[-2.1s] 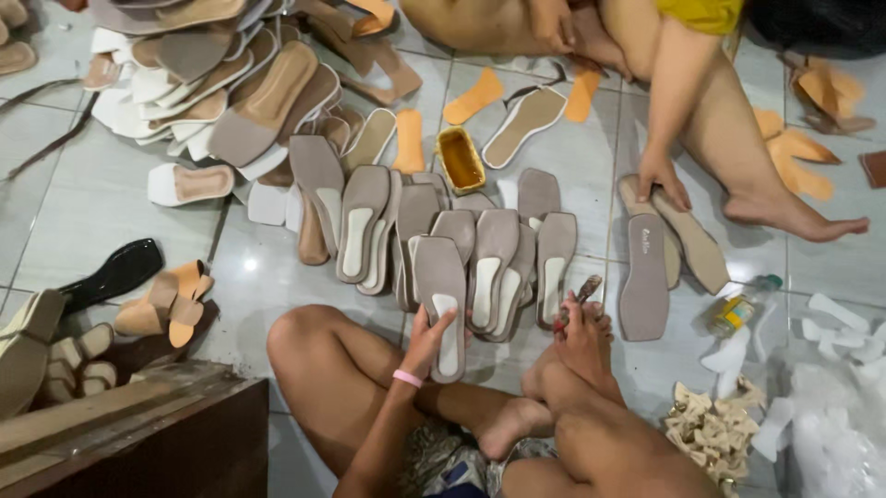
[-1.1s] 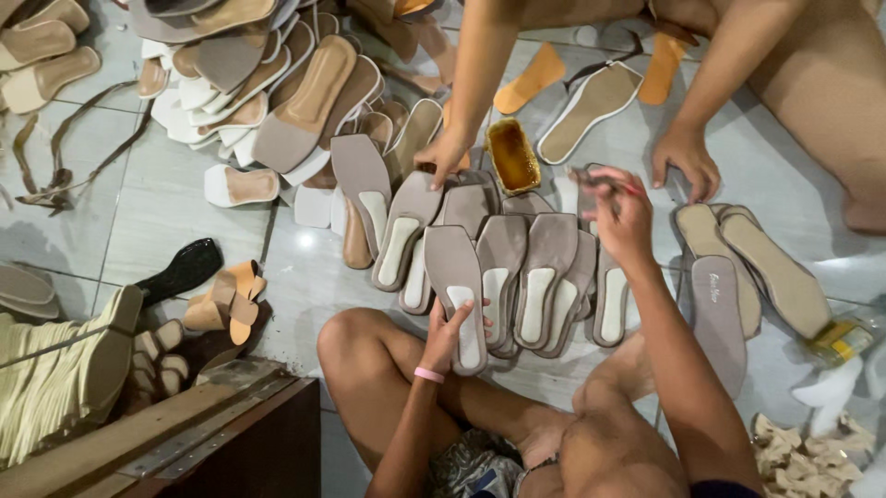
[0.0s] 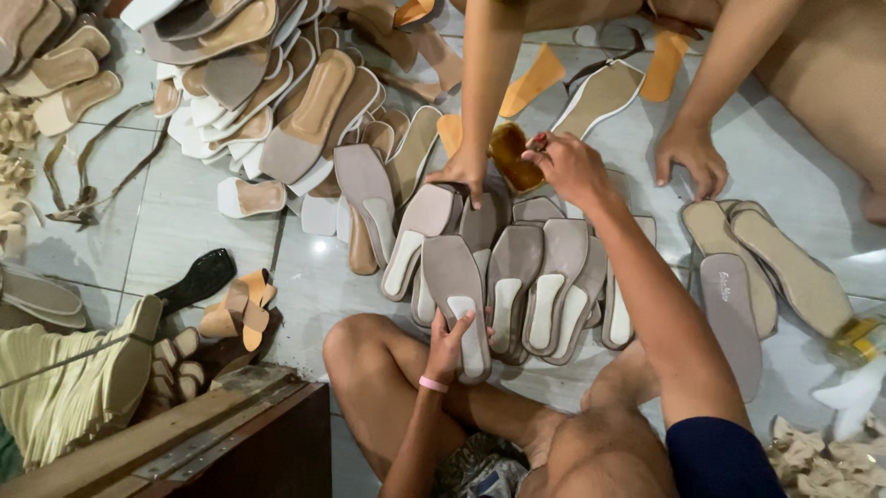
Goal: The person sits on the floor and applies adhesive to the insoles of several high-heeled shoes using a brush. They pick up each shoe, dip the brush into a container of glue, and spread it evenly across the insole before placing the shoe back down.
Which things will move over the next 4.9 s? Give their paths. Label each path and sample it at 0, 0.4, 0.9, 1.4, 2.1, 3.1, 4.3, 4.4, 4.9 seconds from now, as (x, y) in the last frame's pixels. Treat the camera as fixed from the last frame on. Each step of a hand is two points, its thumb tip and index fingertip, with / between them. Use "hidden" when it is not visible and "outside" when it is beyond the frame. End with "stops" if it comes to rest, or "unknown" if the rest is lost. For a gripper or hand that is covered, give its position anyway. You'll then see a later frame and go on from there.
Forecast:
taupe insole with white heel pad: (455, 304) (458, 304) (460, 305) (506, 279) (549, 280) (586, 301) (541, 287) (544, 284) (555, 289)
glue brush with red-tipped handle: (536, 144) (558, 135) (590, 129) (703, 237) (616, 346) (661, 324) (648, 350) (674, 339) (616, 308)
left hand: (470, 312)/(468, 301) (471, 314)/(470, 302) (458, 312)/(469, 306) (482, 292)/(533, 279) (531, 304)/(551, 269) (545, 305)/(589, 296) (499, 292)/(562, 270) (505, 288)/(571, 276) (517, 294)/(575, 286)
right hand: (523, 154)/(533, 147) (549, 144)/(561, 141) (580, 133)/(583, 128) (701, 244)/(707, 222) (596, 346)/(606, 330) (642, 324)/(643, 312) (626, 352)/(626, 341) (652, 340)/(654, 320) (600, 304)/(603, 292)

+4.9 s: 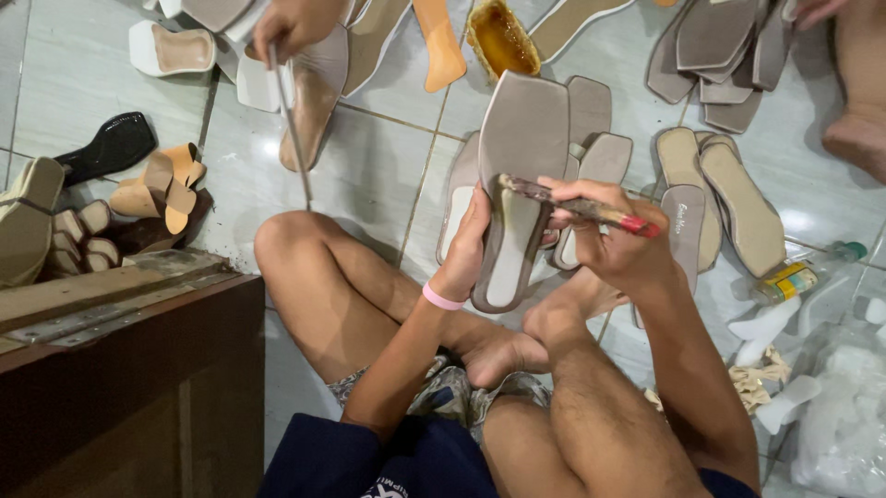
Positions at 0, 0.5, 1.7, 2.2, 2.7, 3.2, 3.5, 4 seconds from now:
taupe insole with white heel pad: (518, 187) (498, 167) (493, 147) (471, 125) (479, 126) (478, 125) (473, 124) (481, 125)
glue brush with red-tipped handle: (579, 206) (584, 250) (555, 257) (565, 288) (663, 263) (588, 233) (581, 282) (576, 295)
left hand: (477, 188)/(539, 187) (454, 173)/(517, 156) (466, 163)/(484, 123) (436, 149)/(465, 114) (428, 140)/(512, 106) (427, 146)/(512, 112) (424, 140)/(503, 108) (435, 141)/(511, 115)
right hand: (562, 201)/(569, 187) (561, 253)/(571, 230) (538, 254)/(548, 243) (548, 288)/(559, 269) (635, 262)/(639, 251) (560, 232)/(581, 211) (561, 279)/(571, 262) (557, 290)/(565, 273)

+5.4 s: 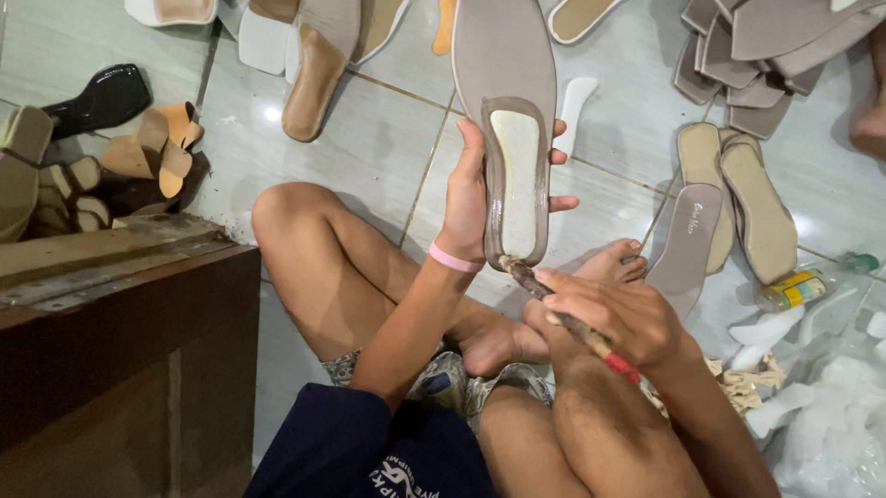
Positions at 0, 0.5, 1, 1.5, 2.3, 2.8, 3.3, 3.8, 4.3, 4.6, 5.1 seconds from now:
taupe insole with white heel pad: (511, 118) (510, 129) (525, 148) (703, 149) outside outside outside outside (744, 13) (656, 40) (630, 43)
glue brush with red-tipped handle: (568, 318) (595, 297) (706, 337) (789, 366) hidden hidden hidden hidden hidden hidden outside
left hand: (457, 119)/(543, 106) (460, 122)/(540, 109) (478, 139)/(560, 131) (670, 133)/(732, 147) outside outside outside outside (680, 28)/(768, 6) (604, 46)/(681, 15) (580, 55)/(659, 26)
right hand: (556, 311)/(561, 291) (586, 310)/(582, 278) (879, 330)/(859, 308) (718, 253)/(723, 244) (877, 56)/(884, 44) (870, 59)/(878, 45) (878, 31)/outside (864, 14)/outside (845, 193)/(860, 174) outside outside

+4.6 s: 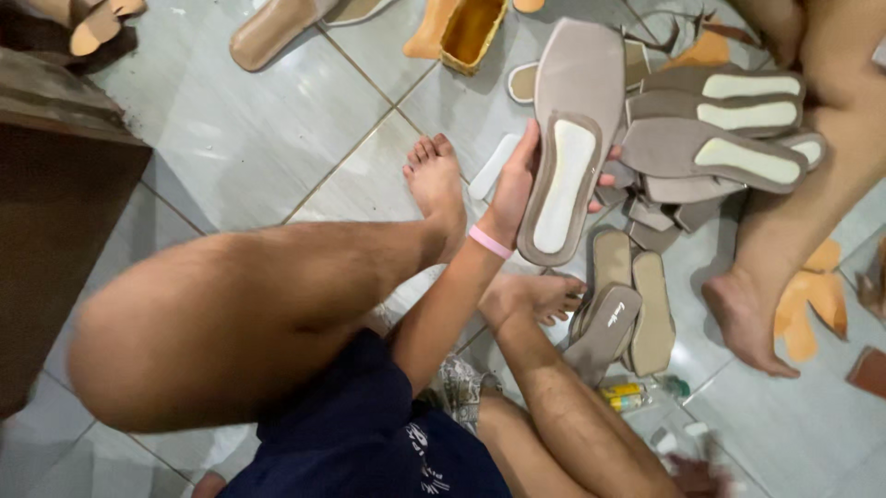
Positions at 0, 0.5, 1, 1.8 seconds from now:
taupe insole with white heel pad: (570, 136) (549, 128) (584, 153) (553, 162)
glue brush with red-tipped handle: hidden (722, 316) (671, 237) (579, 324)
left hand: (528, 119)/(596, 125) (506, 116)/(577, 126) (538, 154)/(585, 143) (509, 144)/(581, 159)
right hand: (724, 430)/(739, 412) (702, 312)/(701, 301) (648, 228)/(647, 220) (568, 329)/(569, 294)

